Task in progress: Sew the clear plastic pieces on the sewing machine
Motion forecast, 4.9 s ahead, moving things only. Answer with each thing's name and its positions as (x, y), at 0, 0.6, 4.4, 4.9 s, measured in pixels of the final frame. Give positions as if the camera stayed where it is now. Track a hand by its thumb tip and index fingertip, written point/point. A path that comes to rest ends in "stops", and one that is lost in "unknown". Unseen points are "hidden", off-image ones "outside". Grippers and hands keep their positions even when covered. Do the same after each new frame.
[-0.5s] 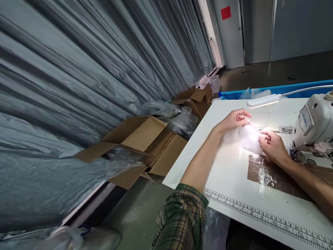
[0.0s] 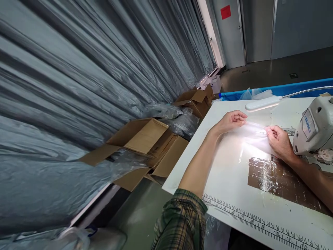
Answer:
left hand: (246, 124)/(247, 119) (247, 124)/(248, 120) (232, 145)/(230, 149) (246, 169)/(244, 175)

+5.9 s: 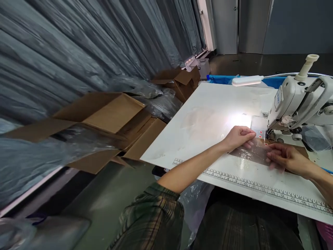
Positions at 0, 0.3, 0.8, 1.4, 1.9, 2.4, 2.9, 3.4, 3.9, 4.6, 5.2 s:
clear plastic piece: (259, 153) (261, 151) (263, 150) (265, 156) (268, 152) (257, 148) (256, 147) (256, 147) (257, 149) (257, 149) (259, 148)
left hand: (257, 134)/(255, 135) (255, 127)/(248, 131) (252, 121)/(248, 128) (255, 145)/(249, 144) (261, 161)/(264, 148) (256, 149)/(254, 134) (253, 147)/(250, 131) (251, 144)/(250, 131) (250, 145)/(250, 132) (251, 141)/(249, 130) (261, 143)/(263, 141)
right hand: (263, 156)/(261, 152) (272, 139)/(273, 145) (276, 135)/(276, 143) (279, 154)/(282, 160) (276, 149)/(284, 148) (266, 142)/(264, 142) (268, 147)/(262, 140) (270, 151)/(260, 144) (269, 150)/(261, 143) (270, 158)/(259, 154) (271, 154)/(262, 149)

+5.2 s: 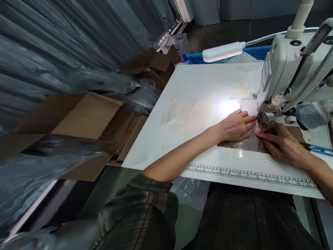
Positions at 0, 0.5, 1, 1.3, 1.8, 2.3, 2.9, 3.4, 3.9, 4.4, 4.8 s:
clear plastic piece: (251, 135) (251, 131) (251, 131) (251, 130) (251, 129) (250, 126) (250, 123) (249, 115) stops
left hand: (253, 130)/(256, 126) (253, 130)/(259, 120) (253, 133)/(259, 122) (253, 133)/(259, 121) (255, 133)/(254, 131) (255, 136)/(256, 128) (257, 128)/(255, 120) (249, 130)/(251, 132) (249, 137)/(252, 138) (252, 136)/(253, 136) (253, 134)/(253, 134)
right hand: (264, 140)/(254, 136) (264, 138)/(255, 133) (264, 139)/(254, 135) (264, 138)/(254, 134) (264, 138)/(255, 134) (265, 138)/(254, 131) (263, 137)/(253, 127) (276, 125)/(268, 125) (273, 129)/(266, 125) (270, 132)/(261, 128) (267, 134)/(259, 129)

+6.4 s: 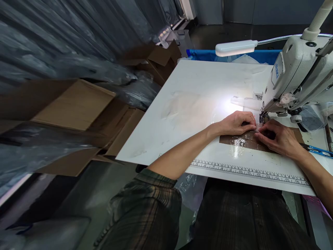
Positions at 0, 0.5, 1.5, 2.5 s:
right hand: (257, 131)/(258, 133) (260, 133)/(257, 135) (263, 128)/(260, 132) (268, 132)/(259, 128)

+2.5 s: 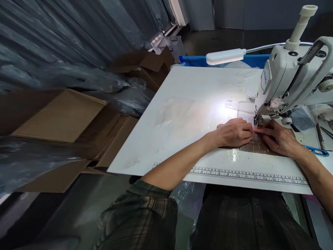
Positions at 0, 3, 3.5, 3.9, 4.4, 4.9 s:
clear plastic piece: (245, 115) (237, 108) (232, 94) (229, 99) (222, 104) (224, 103)
left hand: (251, 136)/(249, 139) (251, 126)/(254, 110) (242, 85)/(241, 83) (238, 98)/(240, 100) (226, 97)/(224, 98) (232, 97)/(229, 90)
right hand: (263, 135)/(254, 130) (269, 128)/(266, 125) (269, 128)/(266, 125) (269, 128)/(267, 127) (269, 127)/(266, 123) (268, 129)/(265, 123)

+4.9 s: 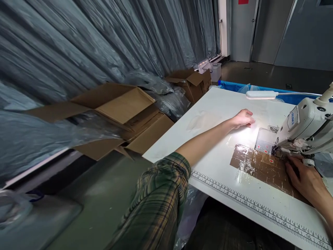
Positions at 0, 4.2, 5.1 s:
left hand: (255, 122)/(254, 115) (266, 150)/(257, 144) (264, 140)/(255, 142)

